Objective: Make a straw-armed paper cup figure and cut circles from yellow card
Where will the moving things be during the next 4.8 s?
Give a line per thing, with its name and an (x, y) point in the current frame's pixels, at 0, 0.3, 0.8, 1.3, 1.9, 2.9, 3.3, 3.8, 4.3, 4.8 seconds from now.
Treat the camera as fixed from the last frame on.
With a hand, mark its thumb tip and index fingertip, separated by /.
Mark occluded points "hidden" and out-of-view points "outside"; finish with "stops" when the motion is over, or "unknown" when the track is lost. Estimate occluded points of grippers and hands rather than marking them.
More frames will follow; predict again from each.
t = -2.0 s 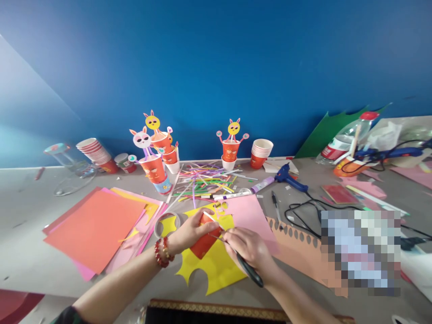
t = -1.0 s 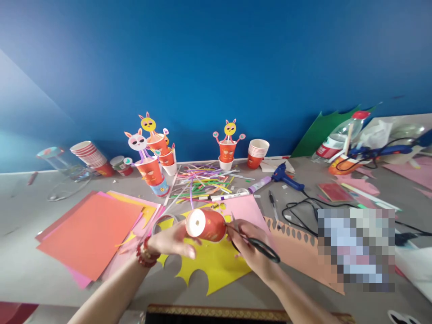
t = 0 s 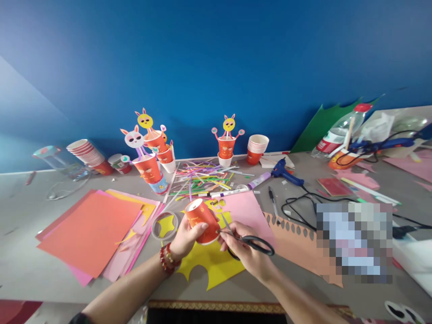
red paper cup: (203, 221) (203, 224) (203, 225) (202, 226) (200, 233) (197, 220) (195, 219) (207, 222) (213, 229) (213, 227)
black-handled scissors: (243, 240) (242, 250) (245, 252) (242, 247) (239, 237) (258, 245) (246, 235) (246, 228) (249, 230) (248, 223)
left hand: (207, 222)/(211, 218) (208, 225)/(209, 220) (205, 226)/(215, 222) (206, 234)/(212, 223) (213, 248)/(202, 219) (198, 222)/(207, 215) (190, 226)/(203, 208) (198, 209)/(213, 214) (202, 211)/(212, 213) (215, 255)/(214, 210)
right hand: (223, 232)/(224, 244) (222, 239)/(225, 251) (224, 244)/(226, 254) (221, 239)/(224, 252) (223, 225)/(227, 234) (232, 233)/(233, 244) (229, 228)/(227, 236) (232, 223)/(228, 228) (230, 222)/(228, 231) (233, 216)/(233, 225)

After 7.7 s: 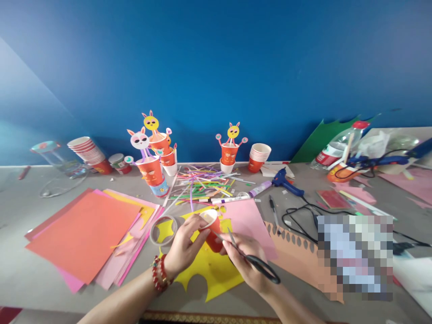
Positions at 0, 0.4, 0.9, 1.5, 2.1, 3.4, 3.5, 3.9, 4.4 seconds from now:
red paper cup: (213, 230) (209, 224) (206, 223) (206, 216) (206, 214) (212, 232) (213, 232) (213, 232) (210, 223)
black-handled scissors: (246, 257) (248, 264) (247, 260) (246, 250) (244, 245) (248, 254) (248, 253) (248, 252) (248, 249)
left hand: (208, 229)/(209, 235) (208, 232)/(211, 237) (206, 232)/(210, 237) (209, 228)/(215, 232) (210, 228)/(217, 229) (212, 228)/(216, 227) (212, 228)/(215, 224) (211, 230)/(216, 226) (212, 231)/(218, 231)
right hand: (226, 243)/(216, 242) (226, 245)/(217, 248) (225, 243)/(215, 238) (228, 234)/(218, 234) (231, 229)/(221, 233) (224, 238)/(218, 240) (225, 238)/(220, 238) (225, 238)/(220, 237) (228, 236)/(227, 245)

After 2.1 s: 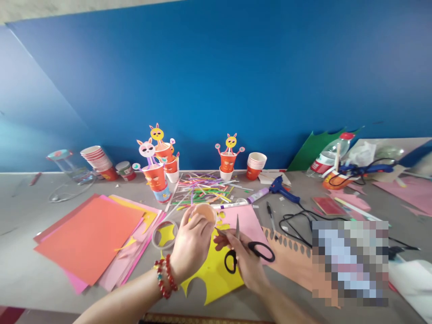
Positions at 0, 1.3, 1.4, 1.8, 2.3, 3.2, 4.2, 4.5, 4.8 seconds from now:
red paper cup: (205, 217) (211, 235) (212, 235) (212, 234) (209, 225) (211, 218) (215, 231) (211, 217) (212, 219)
black-handled scissors: (241, 247) (244, 254) (244, 254) (244, 253) (245, 249) (247, 248) (249, 264) (247, 244) (248, 253)
left hand: (209, 229)/(216, 231) (211, 230)/(215, 229) (211, 231)/(214, 227) (210, 232)/(215, 229) (211, 233)/(216, 233) (215, 230)/(224, 225) (216, 229)/(222, 234) (215, 230)/(225, 225) (216, 229)/(222, 234)
right hand: (229, 232)/(220, 235) (222, 239)/(217, 242) (223, 239)/(219, 240) (223, 240)/(219, 240) (226, 237)/(225, 246) (231, 232)/(228, 242) (227, 244)/(221, 245) (232, 230)/(230, 242) (229, 237)/(224, 240)

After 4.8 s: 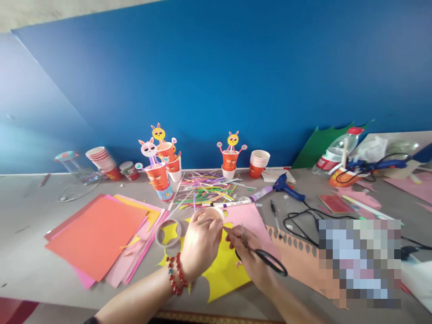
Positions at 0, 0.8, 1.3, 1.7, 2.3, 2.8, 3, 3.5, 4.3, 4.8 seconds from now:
red paper cup: (214, 218) (216, 228) (214, 216) (224, 225) (215, 215) (219, 218) (218, 216) (222, 217) (232, 212) (229, 209)
black-handled scissors: (251, 252) (252, 251) (251, 240) (252, 248) (251, 242) (250, 243) (248, 244) (248, 249) (251, 243) (252, 241)
left hand: (218, 227)/(225, 233) (218, 225)/(223, 229) (220, 226)/(227, 224) (219, 224)/(224, 221) (218, 229)/(231, 218) (221, 230)/(235, 220) (220, 225)/(228, 220) (221, 226)/(224, 229) (225, 227)/(224, 234) (226, 228)/(228, 232)
right hand: (231, 235)/(227, 238) (231, 236)/(225, 239) (234, 228)/(233, 237) (232, 233)/(231, 236) (233, 229)/(231, 238) (234, 227)/(228, 235) (231, 228)/(227, 232) (231, 231)/(230, 238) (233, 228)/(232, 237) (235, 226)/(234, 237)

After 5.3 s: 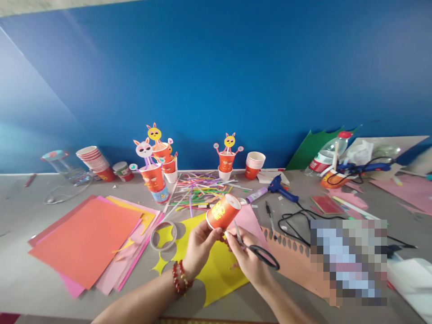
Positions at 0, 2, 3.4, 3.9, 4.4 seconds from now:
red paper cup: (223, 212) (214, 217) (217, 215) stops

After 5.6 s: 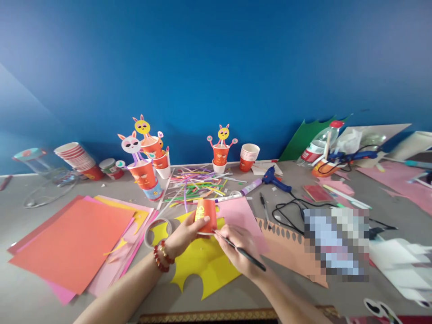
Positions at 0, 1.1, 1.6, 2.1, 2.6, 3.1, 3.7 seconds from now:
red paper cup: (206, 217) (201, 220) (208, 228) (206, 230) (199, 236) (201, 234) (204, 227)
black-handled scissors: (238, 249) (242, 247) (246, 237) (242, 235) (238, 256) (241, 238) (241, 225)
left hand: (209, 217)/(213, 216) (189, 204)/(204, 204) (213, 237)/(213, 206) (213, 232)/(208, 199) (208, 236)/(213, 216) (209, 230)/(213, 213) (194, 263)/(208, 203)
right hand: (219, 235)/(220, 245) (224, 232)/(224, 238) (224, 228)/(228, 236) (223, 228)/(225, 232) (223, 238)/(221, 249) (220, 230)/(230, 242) (224, 221)/(230, 230)

